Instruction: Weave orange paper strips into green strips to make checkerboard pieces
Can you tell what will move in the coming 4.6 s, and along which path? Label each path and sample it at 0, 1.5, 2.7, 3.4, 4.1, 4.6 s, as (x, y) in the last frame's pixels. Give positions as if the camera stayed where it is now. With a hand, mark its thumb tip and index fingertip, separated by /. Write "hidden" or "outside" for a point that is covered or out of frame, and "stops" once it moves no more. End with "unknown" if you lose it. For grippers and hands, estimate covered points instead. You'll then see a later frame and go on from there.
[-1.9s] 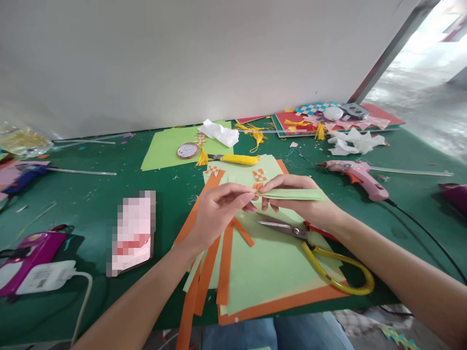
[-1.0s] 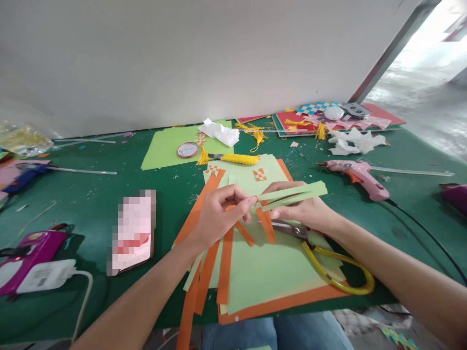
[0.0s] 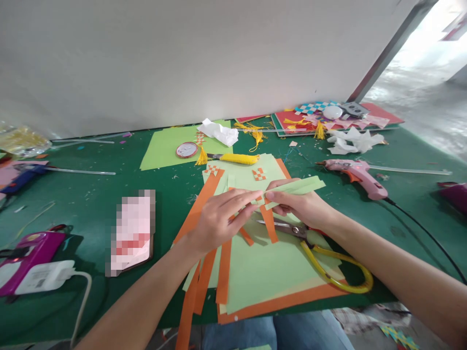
green and orange woven paper strips: (266, 198) (262, 198) (254, 189) (255, 188) (257, 192) (256, 193)
left hand: (255, 207)/(267, 198) (254, 205)/(250, 214) (251, 188)/(249, 205) (250, 190)/(247, 205) (257, 199)/(247, 213) (254, 194)/(246, 209)
right hand: (265, 193)/(273, 206) (265, 198)/(260, 197) (259, 198)/(261, 206) (262, 193)/(270, 203) (262, 192)/(266, 194) (262, 196)/(268, 201)

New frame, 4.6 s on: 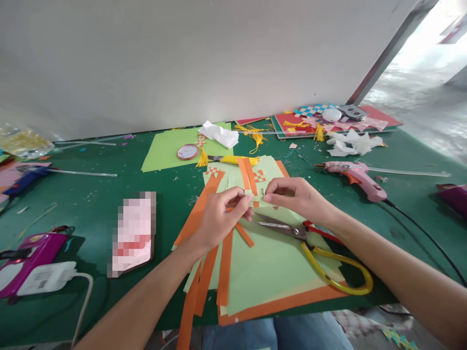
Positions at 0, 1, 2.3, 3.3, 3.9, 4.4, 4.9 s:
left hand: (254, 196)/(246, 211) (259, 198)/(252, 203) (246, 188)/(245, 201) (245, 186)/(243, 204) (247, 190)/(250, 198) (245, 190)/(246, 198) (243, 187)/(244, 197)
right hand: (262, 198)/(268, 203) (261, 195)/(271, 203) (267, 187)/(268, 176) (249, 215)/(254, 216) (257, 215)/(262, 221) (260, 210)/(267, 218) (267, 194)/(271, 200)

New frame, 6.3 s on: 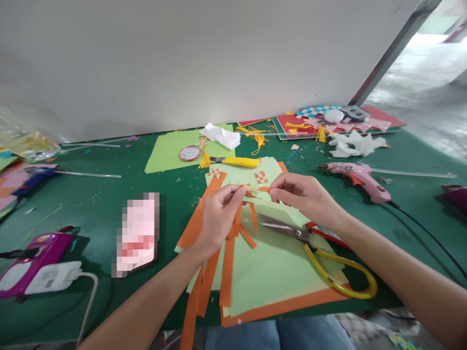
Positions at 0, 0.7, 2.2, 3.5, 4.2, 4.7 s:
green and orange woven paper strips: (253, 194) (256, 196) (254, 193) (261, 200) (258, 194) (254, 189)
left hand: (247, 188)/(246, 198) (249, 189)/(252, 195) (252, 193)/(251, 194) (262, 203)/(244, 201) (254, 196)/(235, 194) (247, 190)/(230, 192)
right hand: (269, 192)/(274, 198) (272, 188)/(268, 193) (261, 204)/(261, 201) (272, 199)/(261, 196) (271, 194)/(278, 177) (274, 193)/(276, 156)

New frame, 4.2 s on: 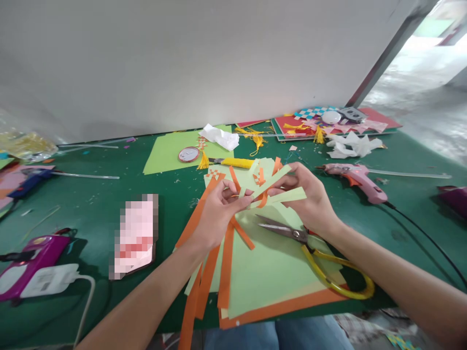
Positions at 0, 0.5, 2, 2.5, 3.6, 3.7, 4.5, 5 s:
left hand: (252, 197)/(234, 195) (245, 191)/(228, 193) (256, 198)/(240, 196) (257, 198)/(245, 198) (263, 209)/(252, 198) (263, 210)/(252, 198) (266, 213)/(259, 206) (264, 211)/(265, 200)
right hand: (269, 196)/(276, 179) (272, 194)/(274, 158) (265, 190)/(265, 177) (265, 191)/(263, 185) (260, 197)/(263, 198) (260, 197)/(262, 197) (263, 194)/(264, 195) (264, 191)/(265, 185)

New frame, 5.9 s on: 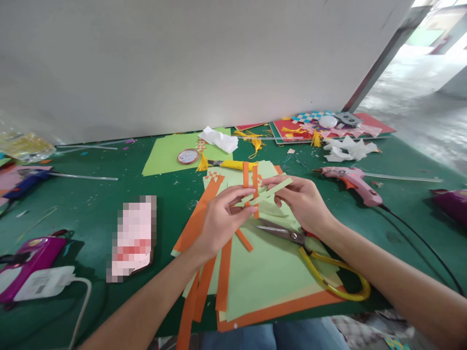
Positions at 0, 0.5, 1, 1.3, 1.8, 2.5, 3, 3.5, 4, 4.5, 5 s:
green and orange woven paper strips: (255, 196) (251, 195) (249, 195) (250, 195) (252, 197) (255, 200) (258, 202) (259, 203) (261, 204) (263, 204) (257, 202)
left hand: (259, 206)/(258, 193) (253, 202)/(251, 185) (252, 201)/(249, 182) (252, 202)/(250, 181) (253, 203)/(252, 184) (254, 205)/(245, 173) (255, 205)/(244, 173) (256, 205)/(246, 174) (258, 207)/(252, 179) (259, 206)/(252, 183) (251, 198)/(246, 184)
right hand: (270, 187)/(267, 188) (269, 186)/(264, 188) (262, 199)/(259, 190) (263, 203)/(257, 183) (265, 202)/(262, 198) (263, 200)/(269, 211) (263, 211)/(280, 216) (262, 208)/(279, 219) (261, 203)/(261, 206) (262, 195)/(265, 200) (260, 205)/(264, 207)

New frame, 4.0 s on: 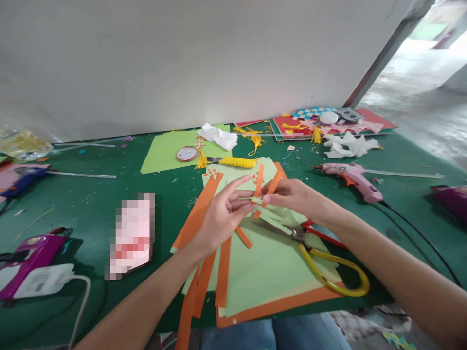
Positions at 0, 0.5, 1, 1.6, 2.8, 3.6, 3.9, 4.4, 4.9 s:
left hand: (257, 205)/(251, 176) (258, 203)/(251, 181) (249, 195)/(245, 181) (247, 195)/(244, 180) (248, 196)/(248, 186) (249, 195)/(248, 186) (260, 213)/(261, 187) (252, 207)/(264, 195) (260, 202)/(257, 202)
right hand: (260, 200)/(260, 203) (261, 192)/(264, 197) (259, 202)/(263, 204) (258, 201)/(255, 200) (260, 193)/(268, 204) (253, 209)/(278, 214) (260, 204)/(282, 212) (262, 205)/(287, 209) (259, 214)/(285, 215)

